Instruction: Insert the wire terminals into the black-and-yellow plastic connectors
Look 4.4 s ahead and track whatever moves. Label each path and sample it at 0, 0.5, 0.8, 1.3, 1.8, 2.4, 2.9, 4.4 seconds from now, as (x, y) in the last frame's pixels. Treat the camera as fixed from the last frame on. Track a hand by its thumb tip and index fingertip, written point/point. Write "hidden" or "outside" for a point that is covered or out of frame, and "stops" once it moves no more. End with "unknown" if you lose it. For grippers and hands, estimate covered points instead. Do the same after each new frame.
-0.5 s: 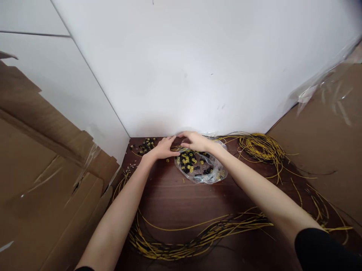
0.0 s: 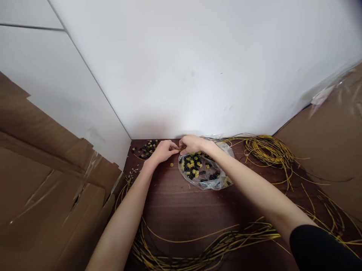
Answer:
bundle of yellow and black wires with connectors: (219, 140) (220, 140) (197, 141) (233, 125) (236, 125) (229, 134) (226, 138) (225, 138)
left hand: (178, 151)/(179, 150) (180, 145)/(179, 149) (174, 144)/(171, 153) stops
right hand: (180, 154)/(182, 151) (178, 144)/(179, 146) (196, 140)/(204, 146) (292, 104)/(315, 113) unknown

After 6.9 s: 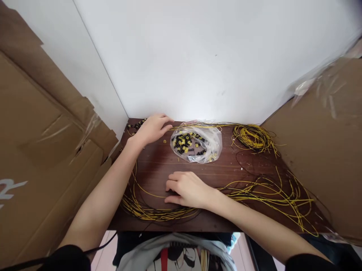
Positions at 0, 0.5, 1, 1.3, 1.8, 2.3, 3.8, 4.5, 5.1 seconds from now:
left hand: (172, 126)/(175, 123) (147, 135)/(154, 133) (144, 147)/(147, 146) (148, 145)/(152, 142) (177, 160)/(180, 151) (180, 162)/(182, 162) (175, 154)/(178, 152) (175, 153)/(178, 147) (175, 162)/(175, 165)
right hand: (166, 200)/(171, 191) (170, 192)/(170, 192) (168, 193)/(170, 193) (169, 190)/(170, 191) (176, 166)/(178, 160) (185, 157)/(187, 156) (176, 170)/(171, 168) (181, 164)/(176, 159) (179, 168)/(181, 173)

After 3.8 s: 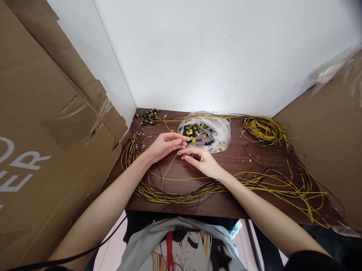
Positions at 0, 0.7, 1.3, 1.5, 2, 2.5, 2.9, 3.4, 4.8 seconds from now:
single yellow wire: (172, 162) (177, 163) (177, 160) (178, 160) (180, 157) (183, 148) (178, 149) (177, 149) (182, 152)
single black wire: hidden hidden (165, 164) (166, 164) (170, 163) (172, 164) (180, 185) (180, 185) (178, 178)
left hand: (182, 142)/(186, 139) (183, 140)/(186, 135) (183, 148)/(183, 151) (184, 147)/(183, 150) (184, 144)/(183, 147) (171, 127)/(171, 129) (188, 157)/(188, 158) (186, 159)/(186, 156) (185, 154)/(186, 154)
right hand: (184, 157)/(178, 155) (189, 151)/(183, 147) (187, 155)/(188, 160) (176, 172)/(176, 174) (176, 171)/(180, 176) (178, 170)/(182, 175) (180, 166)/(185, 174) (180, 166)/(184, 173) (183, 163)/(185, 170)

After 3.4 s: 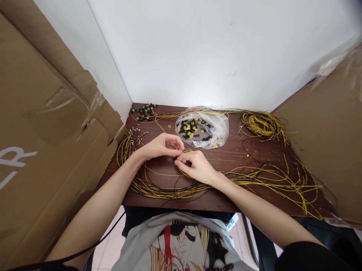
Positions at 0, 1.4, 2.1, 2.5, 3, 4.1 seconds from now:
single yellow wire: (174, 145) (179, 148) (180, 138) (185, 142) (192, 151) (205, 154)
left hand: (183, 155)/(183, 151) (181, 150)/(183, 150) (178, 137)/(177, 138) (184, 145)/(186, 147) (190, 129)/(193, 136) (192, 133)/(194, 133)
right hand: (177, 162)/(181, 169) (180, 159)/(182, 166) (185, 151)/(183, 154) (208, 128)/(205, 133) (225, 121)/(228, 129) (201, 134)/(200, 135)

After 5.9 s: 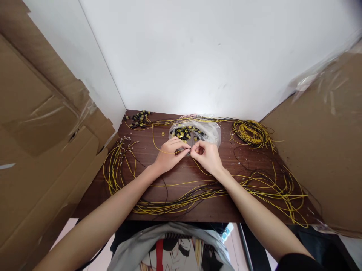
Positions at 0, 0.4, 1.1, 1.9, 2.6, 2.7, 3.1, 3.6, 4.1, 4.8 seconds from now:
single yellow wire: (198, 167) (194, 167) (192, 169) (192, 170) (190, 181) (188, 181) (181, 188) (176, 181) (178, 174) (180, 170)
small black-and-yellow connector: (189, 150) (188, 146) (188, 146) (186, 142) (188, 144) stops
left hand: (189, 150)/(191, 150) (188, 149)/(190, 146) (189, 149)/(189, 146) (189, 146)/(187, 143) (189, 148)/(189, 145) (189, 148)/(190, 146) (190, 148)/(191, 149) stops
right hand: (192, 151)/(192, 153) (192, 147)/(191, 149) (188, 148)/(191, 146) (192, 147)/(192, 150) (191, 146)/(190, 147) (191, 146)/(191, 146) (195, 142)/(195, 145) (196, 139)/(196, 143) (197, 138)/(197, 142) (191, 144)/(192, 145)

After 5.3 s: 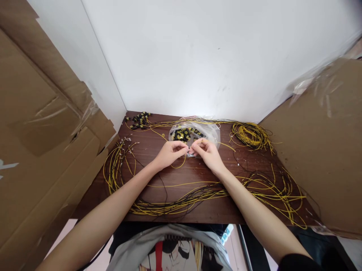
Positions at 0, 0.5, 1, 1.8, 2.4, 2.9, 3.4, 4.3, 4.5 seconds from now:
single yellow wire: (182, 165) (183, 160) (184, 158) (191, 148) (190, 147) (190, 148) (190, 149) (186, 144) (185, 147)
small black-and-yellow connector: (189, 148) (189, 148) (189, 149) (188, 149) (189, 147) (189, 148) (189, 149) (177, 137) hidden
left hand: (190, 150)/(190, 152) (190, 150)/(190, 152) (190, 150)/(189, 153) (190, 150)/(189, 153) (190, 150)/(190, 153) (190, 150)/(190, 153) (190, 150)/(189, 154) (179, 136)/(180, 136) (163, 128)/(167, 130)

